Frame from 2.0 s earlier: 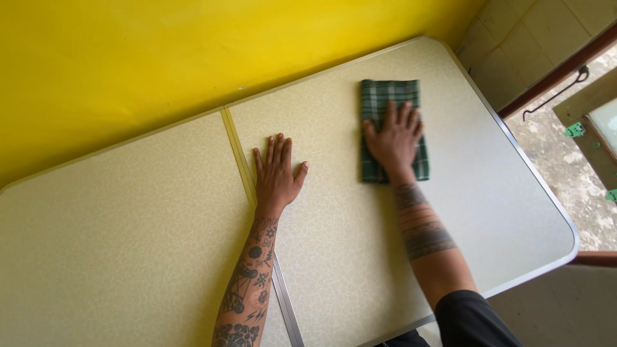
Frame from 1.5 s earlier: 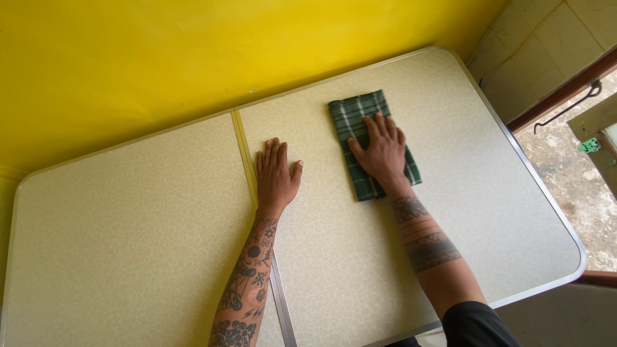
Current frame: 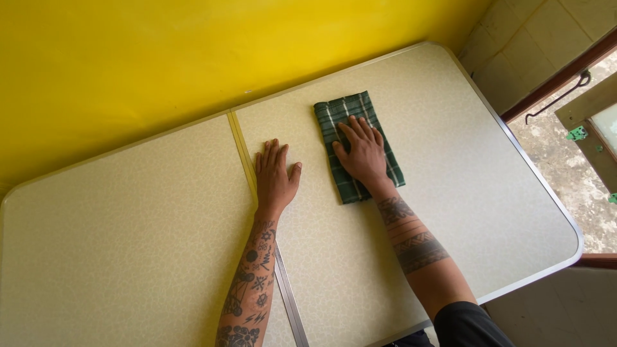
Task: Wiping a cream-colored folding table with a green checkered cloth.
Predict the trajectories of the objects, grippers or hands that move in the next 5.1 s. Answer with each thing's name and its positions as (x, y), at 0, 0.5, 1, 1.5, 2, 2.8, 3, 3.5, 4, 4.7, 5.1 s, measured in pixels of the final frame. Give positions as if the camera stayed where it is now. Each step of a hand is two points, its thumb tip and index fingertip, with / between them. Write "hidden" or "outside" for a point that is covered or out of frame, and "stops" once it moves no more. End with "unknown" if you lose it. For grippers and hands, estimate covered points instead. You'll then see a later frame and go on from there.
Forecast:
green checkered cloth: (358, 147) (444, 140) (389, 136) (307, 166) (399, 140) (394, 131) (350, 131) (340, 140) (433, 135) (341, 151) (329, 171)
left hand: (298, 164)/(285, 145) (297, 164)/(284, 146) (286, 160)/(279, 149) (254, 157)/(251, 150) (292, 166)/(272, 145) (295, 168)/(274, 148) (286, 167)/(273, 149) (284, 166)/(275, 149) (287, 166)/(275, 149) (275, 159)/(264, 142) (207, 195)/(187, 182)
right hand: (335, 144)/(343, 122) (423, 130)/(437, 113) (371, 126)/(386, 110) (284, 169)/(287, 145) (377, 136)/(383, 117) (376, 121)/(390, 107) (330, 126)/(342, 108) (320, 139)/(326, 118) (415, 128)/(427, 113) (321, 148)/(331, 129) (306, 171)/(311, 146)

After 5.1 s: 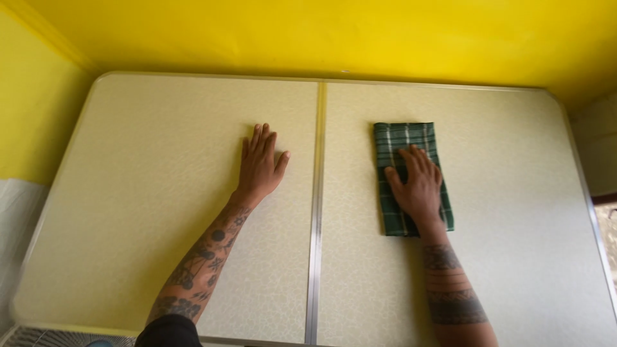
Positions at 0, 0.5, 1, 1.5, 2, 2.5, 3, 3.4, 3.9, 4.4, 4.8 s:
green checkered cloth: (412, 178) (429, 150) (336, 146) (421, 158) (406, 151) (354, 160) (455, 158) (421, 154) (345, 160) (468, 181) (507, 185)
left hand: (287, 152)/(273, 133) (276, 167)/(258, 143) (270, 165)/(259, 143) (270, 163)/(259, 142) (271, 163)/(260, 141) (270, 163)/(258, 141) (270, 163)/(259, 141) (271, 162)/(260, 140) (271, 161)/(261, 139) (346, 152)/(338, 128) (349, 156)/(340, 131)
right hand: (389, 169)/(404, 148) (410, 132)/(439, 121) (309, 139)/(331, 114) (397, 148)/(418, 126) (387, 137)/(413, 123) (332, 155)/(348, 130) (434, 145)/(461, 130) (405, 136)/(434, 126) (322, 157)/(340, 130) (447, 166)/(474, 150) (491, 163)/(523, 158)

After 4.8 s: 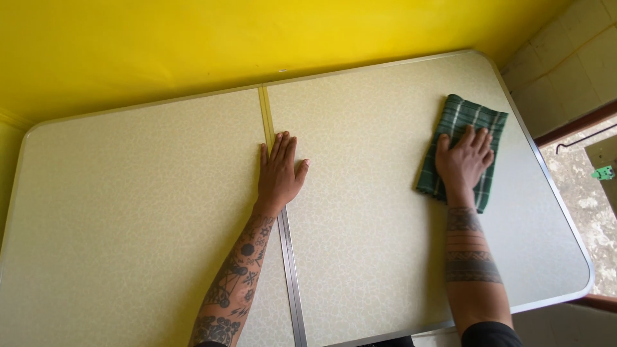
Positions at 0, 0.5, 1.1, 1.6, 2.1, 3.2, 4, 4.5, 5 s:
green checkered cloth: (463, 152) (356, 152) (466, 151) (369, 148) (369, 152) (366, 148) (404, 143) (348, 153) (466, 153)
left hand: (306, 160)/(292, 137) (298, 159)/(290, 140) (301, 160)/(293, 140) (298, 160)/(290, 140) (289, 157)/(282, 139) (289, 158)/(283, 141) (292, 157)/(286, 139) (286, 158)/(280, 141) (294, 160)/(284, 142)
right hand: (443, 135)/(471, 123) (333, 145)/(353, 121) (442, 139)/(466, 124) (347, 138)/(368, 119) (344, 150)/(358, 124) (344, 140)/(365, 118) (385, 131)/(410, 117) (325, 150)/(341, 125) (442, 140)/(467, 125)

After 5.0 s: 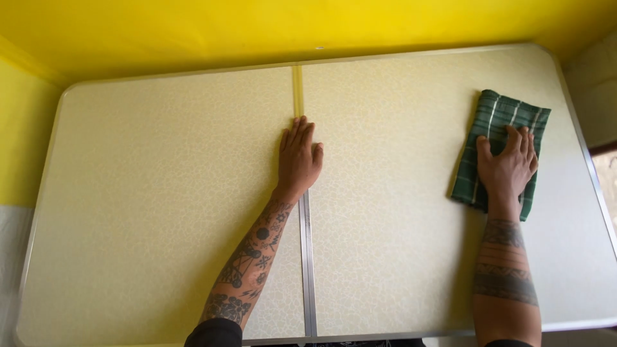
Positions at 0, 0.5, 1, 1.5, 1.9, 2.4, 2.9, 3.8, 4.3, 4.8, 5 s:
green checkered cloth: (502, 154) (425, 161) (351, 150) (469, 170) (543, 175) (442, 130) (469, 147) (401, 145) (480, 153) (546, 149) (510, 133)
left hand: (320, 145)/(312, 125) (321, 148)/(309, 125) (312, 147)/(311, 126) (346, 140)/(326, 117) (382, 141)/(359, 108) (375, 132)/(366, 109) (378, 136)/(369, 113) (364, 135)/(370, 114) (372, 132)/(365, 114) stops
right hand: (478, 139)/(508, 125) (412, 144)/(441, 133) (332, 143)/(351, 118) (449, 162)/(470, 141) (525, 156)/(557, 146) (426, 112)/(453, 97) (455, 135)/(471, 118) (388, 132)/(407, 114) (453, 144)/(481, 121) (537, 130)/(574, 125) (500, 113)/(532, 106)

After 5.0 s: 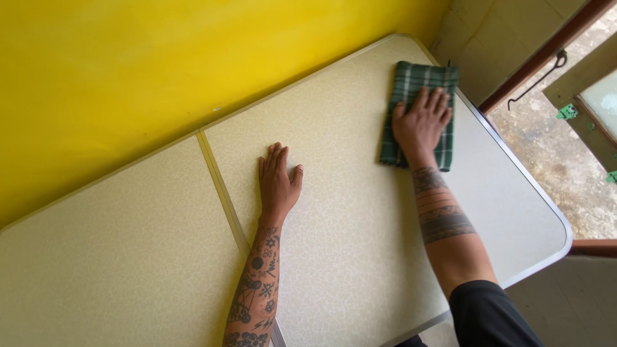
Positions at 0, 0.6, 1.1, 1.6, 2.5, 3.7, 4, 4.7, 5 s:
green checkered cloth: (420, 116) (328, 137) (412, 133) (422, 137) (383, 137) (377, 132) (424, 130) (334, 153) (384, 139)
left hand: (299, 165)/(284, 146) (274, 158)/(260, 141) (279, 162)/(262, 145) (280, 161)/(262, 144) (279, 162)/(270, 146) (280, 163)/(273, 149) (282, 165)/(274, 150) (275, 165)/(272, 151) (273, 166)/(272, 151)
right hand: (403, 102)/(429, 85) (307, 139)/(316, 111) (392, 128)/(405, 106) (409, 128)/(432, 110) (366, 133)/(376, 113) (362, 125)/(374, 106) (411, 121)/(429, 106) (312, 150)/(330, 124) (362, 135)/(379, 110)

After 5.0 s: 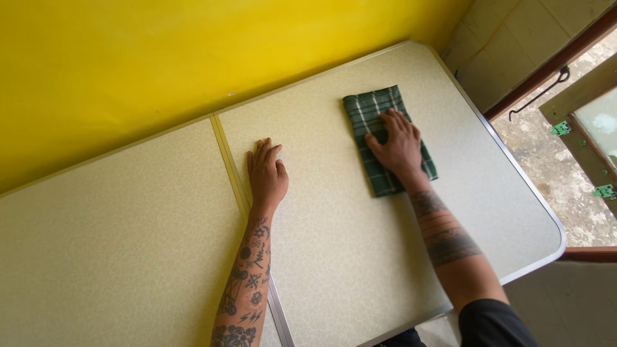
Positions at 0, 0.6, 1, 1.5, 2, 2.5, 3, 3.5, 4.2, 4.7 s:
green checkered cloth: (388, 140) (377, 134) (294, 159) (364, 139) (399, 130) (305, 150) (408, 129) (384, 136) (380, 140) (445, 122)
left hand: (277, 159)/(277, 145) (278, 165)/(272, 147) (229, 162)/(210, 146) (229, 167)/(207, 151) (230, 168)/(210, 151) (230, 167)/(211, 150) (233, 167)/(208, 150) (283, 145)/(260, 122) (291, 145)/(269, 123) (293, 144)/(270, 124)
right hand: (367, 134)/(384, 111) (361, 125)/(381, 108) (272, 160)/(286, 131) (344, 138)/(354, 113) (381, 120)/(405, 103) (285, 149)/(296, 122) (385, 128)/(395, 107) (366, 126)/(386, 110) (359, 135)/(373, 112) (429, 109)/(456, 96)

